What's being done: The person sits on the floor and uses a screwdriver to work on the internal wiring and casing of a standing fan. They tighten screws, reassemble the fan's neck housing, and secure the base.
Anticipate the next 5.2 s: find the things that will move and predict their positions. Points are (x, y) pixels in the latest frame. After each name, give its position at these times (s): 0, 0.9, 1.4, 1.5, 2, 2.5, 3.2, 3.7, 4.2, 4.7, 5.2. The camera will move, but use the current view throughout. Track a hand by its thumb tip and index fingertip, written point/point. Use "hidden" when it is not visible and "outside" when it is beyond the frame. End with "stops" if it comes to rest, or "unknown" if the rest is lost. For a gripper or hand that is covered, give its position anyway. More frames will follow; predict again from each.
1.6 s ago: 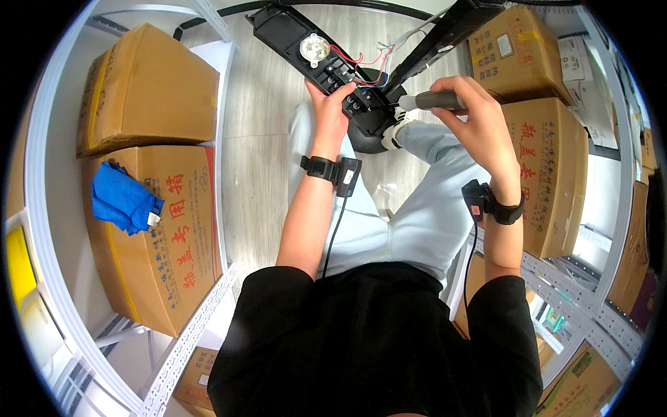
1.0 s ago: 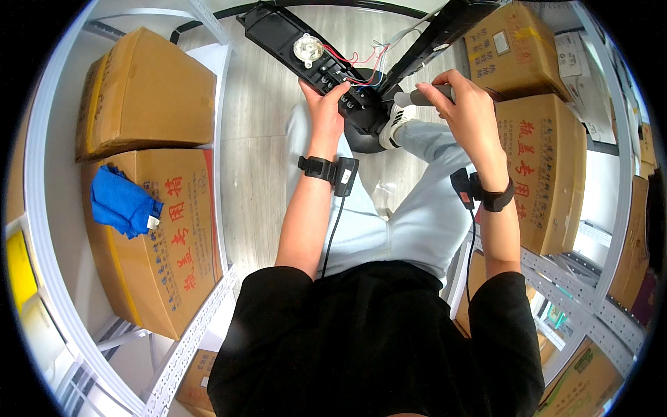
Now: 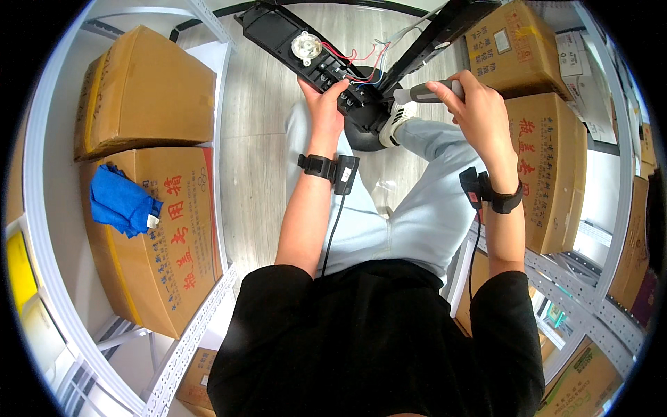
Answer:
gray-handled screwdriver: (420, 94) (417, 95) (416, 97) (416, 96) (415, 98) (435, 112) (577, 163) (554, 155) (555, 156) stops
black fan control panel cover: (311, 60) (311, 60) (311, 60) (314, 59) (315, 59) (326, 63) (331, 63) (326, 65) (329, 65) (334, 63) (326, 52)
left hand: (346, 82)/(315, 62) (348, 81)/(316, 62) (348, 81)/(315, 63) (348, 82)/(316, 62) (349, 82)/(318, 62) (352, 83)/(323, 60) (348, 76)/(325, 56) (337, 78)/(321, 57) (333, 71)/(331, 58) (338, 72)/(334, 57) (312, 44)/(321, 41)
right hand: (438, 96)/(451, 83) (424, 105)/(435, 79) (427, 108)/(433, 83) (426, 107)/(436, 85) (423, 107)/(441, 86) (426, 124)/(439, 105) (576, 179)/(571, 167) (551, 154)/(542, 157) (546, 155)/(550, 165) (542, 144)/(557, 149) (444, 46)/(433, 45)

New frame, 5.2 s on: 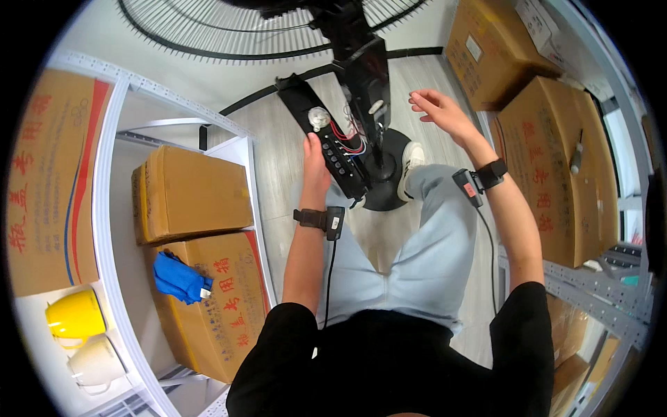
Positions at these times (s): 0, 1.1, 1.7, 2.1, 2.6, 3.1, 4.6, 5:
black fan control panel cover: (326, 137) (353, 91) (366, 79) (365, 80) (358, 76) (351, 77) (353, 84) (352, 84)
black standing fan: (364, 78) (357, 79) (366, 76) (369, 74) (393, 72) (367, 85) (371, 89) (377, 87)
left hand: (310, 133)/(320, 127) (341, 128)/(334, 107) (361, 117)/(354, 94) (360, 117)/(352, 94) (354, 116)/(344, 94) (350, 116)/(337, 95) (353, 124)/(342, 102) (353, 125)/(343, 104)
right hand: (413, 95)/(410, 96) (398, 71)/(386, 83) (406, 70)/(395, 73) (400, 77)/(388, 80) (404, 98)/(406, 90) (386, 93)/(380, 96) (398, 80)/(387, 101) (399, 85)/(400, 99)

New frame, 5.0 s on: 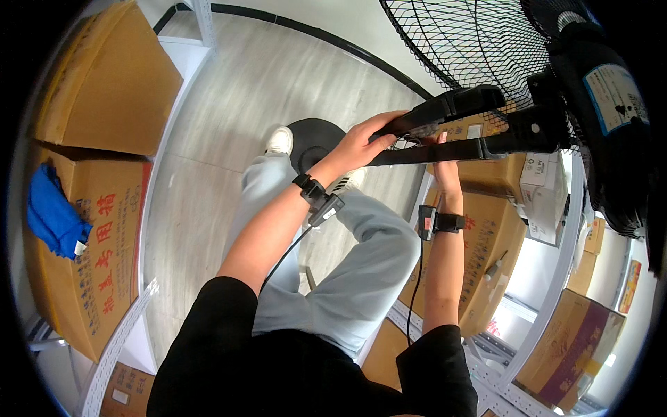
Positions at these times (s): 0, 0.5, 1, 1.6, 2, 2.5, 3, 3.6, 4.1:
black fan control panel cover: (432, 111) (441, 121) (438, 122) (427, 132) (430, 136) stops
left hand: (393, 139)/(403, 114) (396, 145)/(409, 121) (391, 145)/(403, 121) (395, 148)/(408, 122) (398, 150)/(411, 128) (400, 159)/(409, 128) (407, 173)/(412, 129) (399, 168)/(394, 120) (400, 170)/(397, 125)
right hand: (440, 135)/(420, 138) (460, 142)/(450, 128) (467, 145)/(448, 125) (467, 144)/(448, 122) (468, 147)/(447, 126) (478, 142)/(454, 117) (491, 142)/(465, 118) (492, 139)/(472, 120) (496, 143)/(469, 121)

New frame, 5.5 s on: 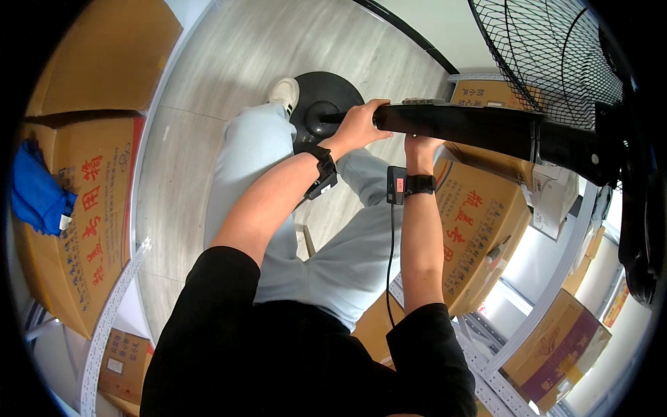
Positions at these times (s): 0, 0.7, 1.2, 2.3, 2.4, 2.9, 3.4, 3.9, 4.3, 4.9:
black fan control panel cover: (453, 111) (455, 107) (433, 87) (393, 53) (401, 50) (410, 46) (415, 51) (416, 50) (405, 50) (400, 47)
black standing fan: (500, 132) (494, 126) (456, 101) (383, 39) (400, 43) (413, 40) (424, 48) (429, 47) (423, 44) (419, 40)
left hand: (391, 134)/(388, 101) (400, 134)/(404, 96) (409, 134)/(414, 88) (352, 117)/(350, 96) (354, 117)/(350, 97) (364, 116)/(360, 96) (371, 122)/(368, 100) (372, 117)/(368, 101) (365, 116)/(361, 104) (368, 114)/(360, 107)
right hand: (449, 116)/(429, 102) (445, 107)/(428, 93) (443, 125)/(423, 106) (436, 120)/(439, 110) (440, 126)/(443, 118) (443, 121)/(444, 112) (438, 125)/(443, 110) (435, 133)/(439, 115) (421, 121)/(431, 112) (419, 120)/(419, 114)

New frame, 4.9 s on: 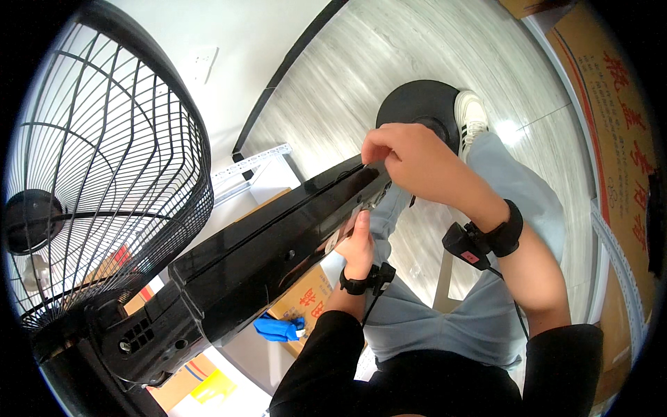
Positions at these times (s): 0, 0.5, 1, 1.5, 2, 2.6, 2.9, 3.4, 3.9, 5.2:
right hand: (386, 162)/(376, 158) (381, 170)/(359, 162) (382, 173)/(357, 175) (367, 177)/(357, 175) (364, 168)/(348, 178) (389, 153)/(378, 155) (388, 157)/(374, 161) (388, 158)/(369, 162) (383, 164)/(368, 168) (325, 169)/(345, 170)

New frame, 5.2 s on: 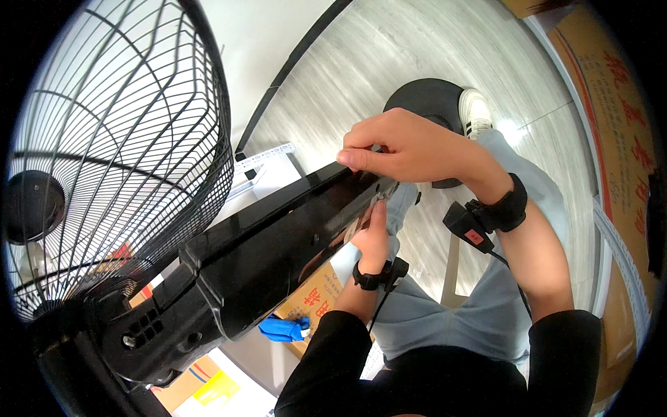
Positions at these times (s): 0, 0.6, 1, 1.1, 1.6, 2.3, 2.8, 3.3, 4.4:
black fan control panel cover: (273, 204) (283, 171) (292, 157) (292, 153) (301, 139) (305, 127) (335, 129) (342, 132) (388, 76)
black standing fan: (247, 267) (260, 232) (272, 212) (275, 207) (280, 193) (281, 175) (355, 104) (351, 98) (406, 21)
left hand: (377, 201)/(360, 195) (378, 192)/(367, 185) (382, 187)/(349, 172) (384, 186)/(352, 171) (384, 184)/(347, 170) (387, 180)/(350, 165) (407, 170)/(362, 150) (405, 167)/(349, 143) (409, 169)/(373, 144)
right hand: (345, 161)/(363, 164) (333, 155)/(358, 164) (338, 146)/(354, 151) (339, 143)/(355, 148) (355, 121)/(365, 130) (370, 172)/(345, 148) (398, 150)/(374, 118) (347, 115)/(305, 52) (408, 94)/(393, 96)

